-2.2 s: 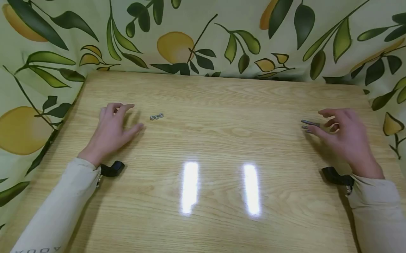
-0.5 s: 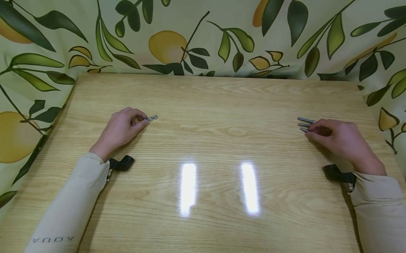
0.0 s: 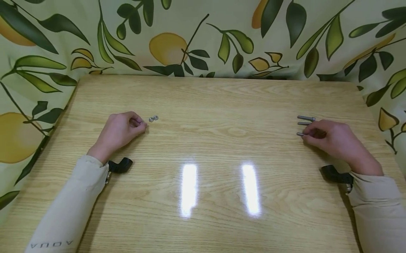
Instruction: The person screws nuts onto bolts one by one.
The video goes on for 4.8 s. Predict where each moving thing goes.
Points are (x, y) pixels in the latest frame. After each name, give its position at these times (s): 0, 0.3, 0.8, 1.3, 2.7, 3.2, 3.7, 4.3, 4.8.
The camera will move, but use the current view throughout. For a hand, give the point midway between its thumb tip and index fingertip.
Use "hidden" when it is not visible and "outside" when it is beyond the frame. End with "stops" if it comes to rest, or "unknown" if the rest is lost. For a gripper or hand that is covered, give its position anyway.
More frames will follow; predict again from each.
small steel hex nut: (145, 124) (142, 120) (163, 124) (187, 132) (219, 134) (220, 135) stops
short steel bolt: (303, 135) (300, 134) (287, 129) (267, 129) (237, 130) (228, 135) stops
medium steel bolt: (306, 118) (307, 116) (307, 113) (305, 110) (291, 95) stops
left hand: (143, 124) (143, 121) (164, 126) (188, 133) (221, 134) (223, 137) stops
right hand: (309, 137) (306, 137) (293, 128) (274, 126) (242, 131) (234, 135) stops

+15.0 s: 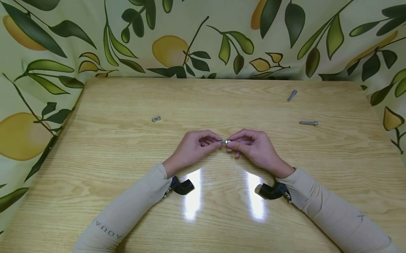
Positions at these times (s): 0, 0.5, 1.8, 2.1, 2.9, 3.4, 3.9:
small steel hex nut: (226, 142) (224, 151) stops
short steel bolt: (224, 142) (221, 151) stops
left hand: (224, 144) (221, 154) (220, 155) (221, 155) (180, 119) (156, 115) (156, 118)
right hand: (230, 143) (227, 153) (227, 156) (228, 154) (271, 124) (296, 112) (317, 109)

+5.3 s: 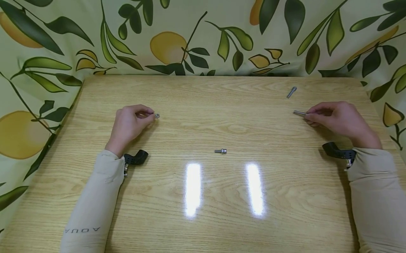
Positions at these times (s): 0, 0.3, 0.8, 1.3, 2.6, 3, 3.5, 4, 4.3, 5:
small steel hex nut: (153, 115) (154, 111) (165, 111) (181, 118) (211, 127) (211, 127) (213, 127) (213, 129) stops
long steel bolt: (303, 114) (297, 111) (283, 108) (259, 113) (223, 125) (220, 126) (221, 127) stops
left hand: (155, 115) (157, 111) (166, 112) (183, 118) (213, 129) (214, 128) (216, 127) (216, 130) stops
right hand: (311, 115) (306, 113) (292, 111) (269, 115) (232, 126) (229, 128) stops

